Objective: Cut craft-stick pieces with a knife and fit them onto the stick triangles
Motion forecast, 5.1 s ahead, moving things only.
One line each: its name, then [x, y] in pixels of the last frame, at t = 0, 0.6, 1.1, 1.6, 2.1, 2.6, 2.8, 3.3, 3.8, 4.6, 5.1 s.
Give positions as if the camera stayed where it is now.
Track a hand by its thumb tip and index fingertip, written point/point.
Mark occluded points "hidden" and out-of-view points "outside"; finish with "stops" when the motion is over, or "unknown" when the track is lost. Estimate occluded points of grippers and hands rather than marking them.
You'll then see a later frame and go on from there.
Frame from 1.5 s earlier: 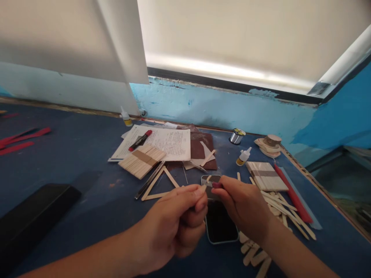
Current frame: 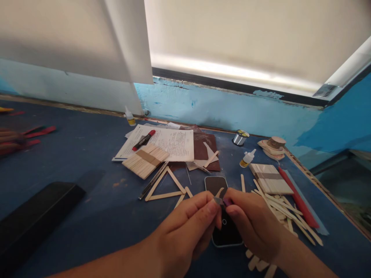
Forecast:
whittled wooden craft stick: [217, 195] [213, 196] [213, 193] [216, 203] [217, 198] [218, 199] [220, 200] [214, 189] [214, 195] [214, 195] [219, 209]
small craft knife blade: [220, 202] [217, 192] [241, 175] [219, 204] [245, 164] [220, 205] [219, 204] [211, 183] [232, 178] [217, 200] [234, 183]
left hand: [219, 203]/[217, 229] [217, 197]/[206, 227] [216, 201]/[207, 230] [225, 210]/[214, 237] [221, 211]/[206, 243] [223, 208]/[207, 236] [224, 209]/[206, 237] [213, 194]/[202, 217] [213, 195]/[207, 222] [215, 199]/[210, 235] [218, 220]/[206, 257]
right hand: [225, 209]/[230, 223] [219, 195]/[227, 207] [241, 183]/[247, 201] [223, 213]/[231, 225] [243, 170]/[249, 189] [221, 215]/[233, 230] [220, 212]/[232, 229] [221, 187]/[229, 200] [232, 186]/[238, 202] [219, 210]/[230, 225] [236, 189]/[244, 207]

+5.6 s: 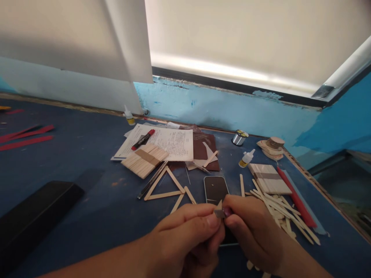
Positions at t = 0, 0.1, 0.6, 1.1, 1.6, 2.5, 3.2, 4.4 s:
whittled wooden craft stick: [219, 207] [219, 208] [220, 208] [214, 194] [217, 195] [226, 217] [219, 207] [210, 186]
small craft knife blade: [220, 213] [221, 215] [234, 179] [224, 198] [220, 201] [239, 174] [221, 205] hidden
left hand: [223, 217]/[211, 249] [224, 216]/[207, 252] [220, 215]/[218, 239] [215, 199]/[223, 231] [217, 202]/[216, 239] [225, 222]/[214, 268] [224, 208]/[209, 242] [211, 188]/[222, 209]
right hand: [223, 222]/[233, 232] [223, 219]/[231, 227] [234, 185]/[241, 203] [226, 206]/[234, 222] [222, 208]/[234, 222] [238, 175]/[244, 193] [221, 212]/[232, 223] [227, 194]/[215, 190]

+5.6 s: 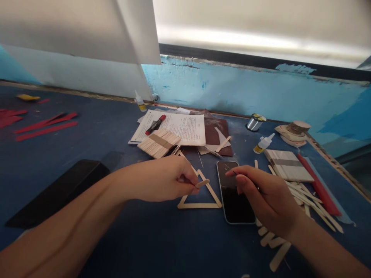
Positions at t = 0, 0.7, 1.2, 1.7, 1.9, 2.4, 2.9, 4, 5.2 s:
whittled wooden craft stick: [201, 184] [198, 178] [200, 184] [204, 188] [205, 190] [206, 184] [209, 158] [226, 168] [230, 169]
small craft knife blade: hidden hidden hidden hidden hidden hidden [244, 166] [234, 166] [231, 167]
left hand: [198, 191]/[191, 199] [196, 185]/[185, 195] [195, 189]/[187, 200] [198, 194]/[192, 205] [197, 196]/[193, 207] [201, 192]/[200, 199] [222, 164]/[219, 162] [225, 173]/[232, 170] [226, 178]/[234, 182]
right hand: [238, 179]/[229, 178] [237, 181]/[227, 179] [235, 181]/[226, 179] [235, 182]/[225, 179] [235, 182]/[226, 180] [235, 181]/[226, 179] [236, 175]/[231, 179] [239, 180]/[227, 166] [240, 186]/[229, 164]

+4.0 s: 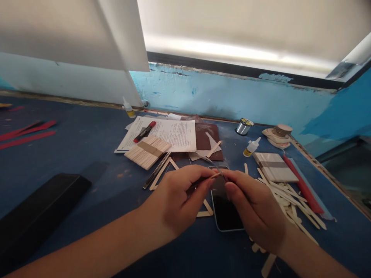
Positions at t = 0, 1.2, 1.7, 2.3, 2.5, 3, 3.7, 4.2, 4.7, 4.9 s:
whittled wooden craft stick: [214, 176] [217, 177] [215, 174] [214, 173] [192, 150] [217, 174] [220, 183] [218, 182] [215, 174] [214, 173]
small craft knife blade: [221, 173] [218, 174] [216, 171] [215, 170] [261, 139] [222, 169] [220, 179] [219, 177] [218, 169] [235, 155]
left hand: [213, 181]/[220, 177] [214, 187]/[221, 191] [214, 182]/[216, 193] [216, 174]/[217, 188] [201, 164]/[203, 169] [224, 181]/[230, 183] [231, 190]/[235, 194] [220, 187]/[230, 195] [219, 183]/[227, 180] [213, 182]/[219, 177]
right hand: [227, 187]/[215, 173] [228, 193]/[216, 172] [227, 186]/[215, 171] [232, 176]/[219, 168] [258, 153]/[251, 146] [233, 184]/[219, 173] [230, 194]/[214, 181] [231, 192]/[216, 175] [230, 183]/[216, 172] [245, 162]/[236, 160]

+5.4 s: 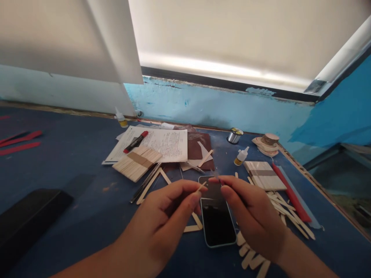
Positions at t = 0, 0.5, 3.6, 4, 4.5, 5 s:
whittled wooden craft stick: [201, 188] [204, 195] [198, 201] [204, 198] [203, 190] [200, 190]
small craft knife blade: [217, 178] [205, 193] [220, 187] [220, 186] [216, 181] [205, 188]
left hand: [203, 193]/[209, 194] [211, 200]/[219, 199] [200, 233]/[205, 234] [201, 193]/[204, 206] [200, 196]/[202, 210] [199, 197]/[211, 203]
right hand: [222, 190]/[209, 182] [215, 211]/[200, 188] [207, 201]/[208, 200] [210, 194]/[207, 198] [222, 188]/[208, 181] [212, 198]/[199, 187]

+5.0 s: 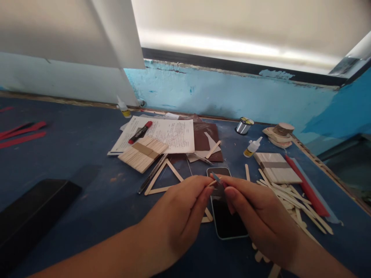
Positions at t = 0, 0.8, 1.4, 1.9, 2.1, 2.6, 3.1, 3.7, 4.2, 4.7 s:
whittled wooden craft stick: [212, 184] [214, 180] [213, 188] [213, 187] [225, 206] [215, 191] [224, 196] [222, 194] [218, 202] [220, 206]
small craft knife blade: [218, 181] [217, 174] [216, 187] [217, 182] [236, 161] [222, 192] [222, 199] [221, 199] [221, 199] [236, 200]
left hand: [213, 191]/[225, 197] [207, 194]/[217, 197] [217, 188]/[224, 216] [209, 196]/[218, 201] [211, 211]/[220, 216] [215, 197]/[215, 216] [229, 198]/[244, 218] [224, 199]/[226, 223] [225, 204]/[211, 240] [212, 221]/[219, 211]
right hand: [227, 192]/[210, 180] [236, 177]/[224, 164] [227, 204]/[212, 181] [228, 196]/[213, 179] [238, 171]/[225, 166] [231, 206]/[214, 185] [232, 215]/[212, 191] [231, 215]/[213, 189] [232, 210]/[215, 183] [238, 208]/[219, 185]

